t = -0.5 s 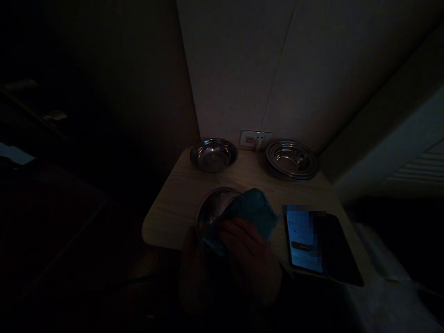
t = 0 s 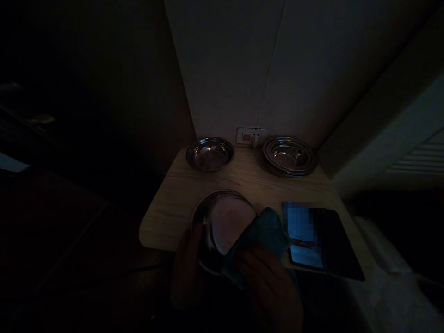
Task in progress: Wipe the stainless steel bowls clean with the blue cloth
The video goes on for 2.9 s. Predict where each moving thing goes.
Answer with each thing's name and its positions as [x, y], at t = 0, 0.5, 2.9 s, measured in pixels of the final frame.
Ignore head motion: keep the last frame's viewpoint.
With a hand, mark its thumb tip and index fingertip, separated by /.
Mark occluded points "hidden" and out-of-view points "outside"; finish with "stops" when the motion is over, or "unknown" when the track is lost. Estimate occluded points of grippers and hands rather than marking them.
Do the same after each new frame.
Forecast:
blue cloth: [260, 240] [254, 232] [263, 200]
right hand: [249, 276]/[234, 263] [237, 248]/[224, 236] [251, 234]/[231, 226]

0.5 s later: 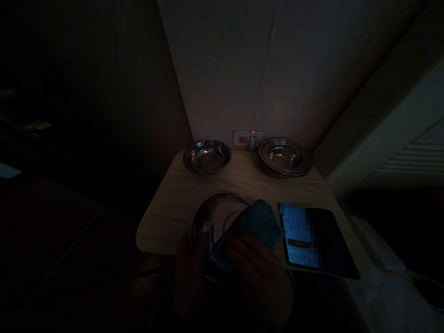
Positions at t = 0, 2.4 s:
blue cloth: [250, 233] [258, 201]
right hand: [234, 249]/[221, 238] [246, 235]/[227, 227]

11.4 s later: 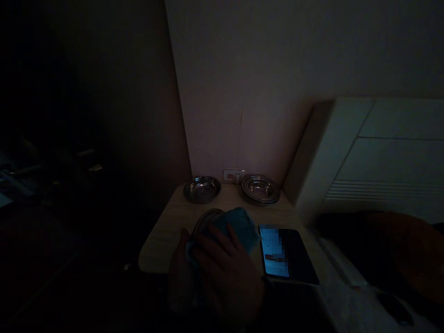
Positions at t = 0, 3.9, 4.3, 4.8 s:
blue cloth: [228, 236] [223, 265] stops
right hand: [201, 271]/[189, 248] [239, 243]/[238, 235] [242, 246]/[240, 215] [234, 236]/[232, 226]

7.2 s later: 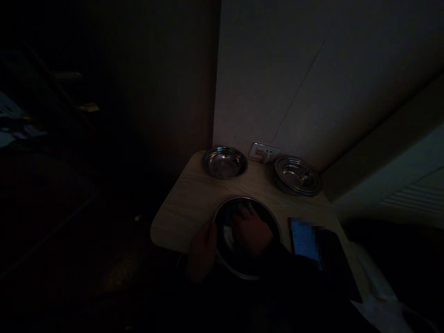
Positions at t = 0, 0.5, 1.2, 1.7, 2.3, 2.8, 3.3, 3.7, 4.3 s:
blue cloth: [244, 224] [231, 243] [227, 235] [231, 211] [228, 239] [255, 209] [246, 228] [232, 232] [232, 237]
stainless steel bowl: [246, 237] [246, 237] [241, 227] [248, 227] [246, 230] [247, 233] [245, 224] [243, 219] [238, 222]
left hand: [215, 224]/[221, 218] [214, 220]/[220, 219] [202, 216]/[216, 216] [202, 211]/[222, 211] [217, 219]/[218, 214] [216, 223]/[218, 213] [215, 222]/[216, 209] [215, 221]/[214, 210] [208, 217]/[209, 207]
right hand: [235, 225]/[231, 221] [235, 256]/[230, 257] [224, 243]/[210, 229] [229, 212]/[218, 200] [229, 265]/[220, 260] [264, 229]/[257, 227] [244, 245]/[231, 240] [227, 247]/[216, 231] [237, 259]/[223, 245]

